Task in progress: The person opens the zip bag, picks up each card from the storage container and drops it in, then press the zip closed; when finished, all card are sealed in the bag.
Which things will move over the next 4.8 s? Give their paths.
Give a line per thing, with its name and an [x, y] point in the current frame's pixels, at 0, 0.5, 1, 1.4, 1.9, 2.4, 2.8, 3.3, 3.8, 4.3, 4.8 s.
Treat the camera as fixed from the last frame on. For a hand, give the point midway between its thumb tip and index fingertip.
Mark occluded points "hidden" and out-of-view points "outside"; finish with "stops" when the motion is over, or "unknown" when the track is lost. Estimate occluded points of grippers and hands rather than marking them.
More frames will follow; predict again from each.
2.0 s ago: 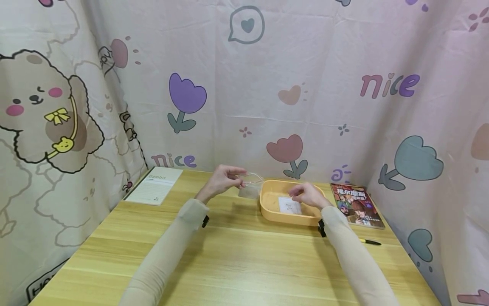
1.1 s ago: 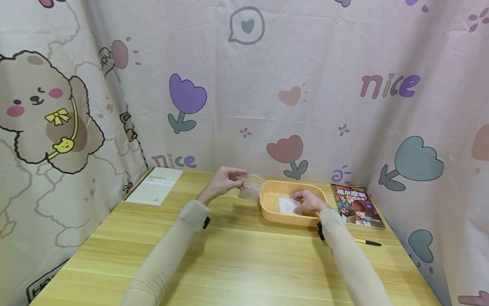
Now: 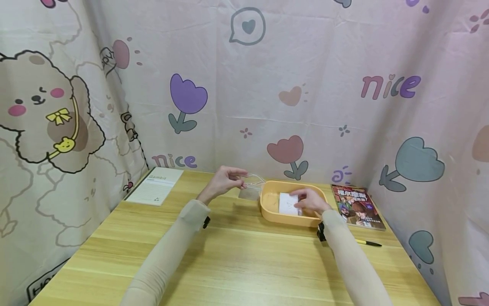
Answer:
white card with small drawing: [288, 204] [287, 201] [282, 185] [280, 176] [275, 167] [267, 163] [261, 163] [257, 169] [255, 172] stops
right hand: [289, 203] [288, 196] [285, 179] [284, 170] [281, 162] [271, 159] [265, 159] [259, 163] [256, 167] stops

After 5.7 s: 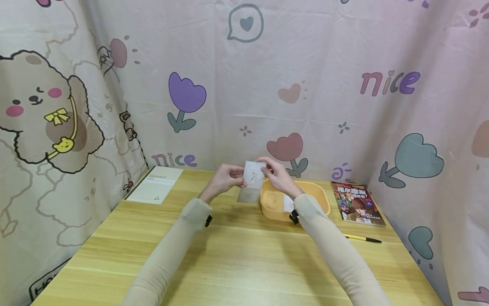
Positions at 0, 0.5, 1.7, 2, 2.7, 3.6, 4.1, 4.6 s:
white card with small drawing: [254, 174] [252, 175] [250, 184] [249, 188] hidden hidden hidden hidden
right hand: [254, 165] [254, 166] [254, 178] [255, 179] [259, 176] [279, 186] [287, 192] [293, 203]

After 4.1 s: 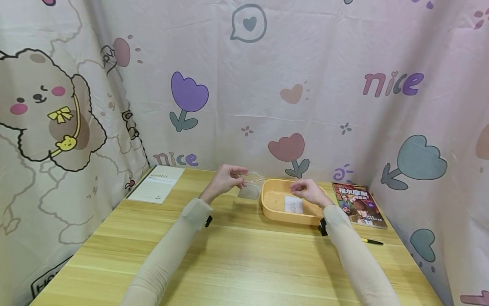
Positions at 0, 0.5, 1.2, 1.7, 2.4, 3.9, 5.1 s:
white card with small drawing: [293, 205] [294, 205] [294, 203] [291, 199] [287, 192] [277, 164] [259, 169]
right hand: [288, 192] [294, 203] [293, 205] [292, 194] [287, 185] [281, 158] [262, 162]

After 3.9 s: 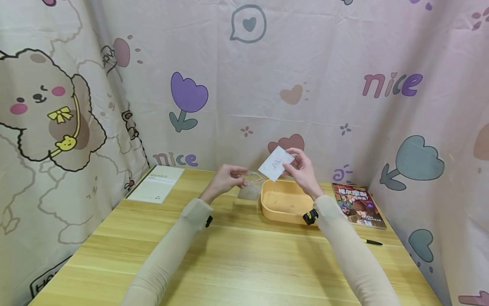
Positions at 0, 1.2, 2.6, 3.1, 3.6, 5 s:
white card with small drawing: [276, 164] [258, 169] [255, 180] [252, 185] [250, 189] [250, 196]
right hand: [281, 158] [262, 163] [255, 171] [253, 178] stops

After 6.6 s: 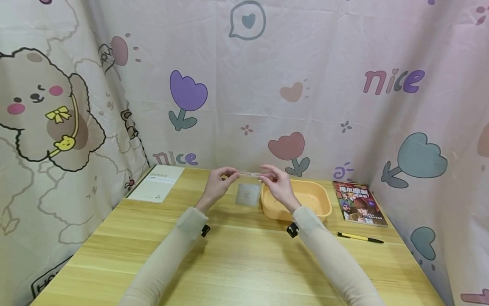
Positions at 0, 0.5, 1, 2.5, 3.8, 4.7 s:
clear zip bag: [248, 189] [248, 190] [248, 194] [250, 196] [235, 197] [234, 199]
white card with small drawing: [248, 195] [248, 197] [248, 200] [250, 201] [235, 202] [234, 203]
left hand: [235, 176] [238, 177] [241, 181] [234, 183] [221, 180] [221, 187]
right hand: [255, 173] [251, 175] [245, 182] [250, 184] [236, 183] [242, 182]

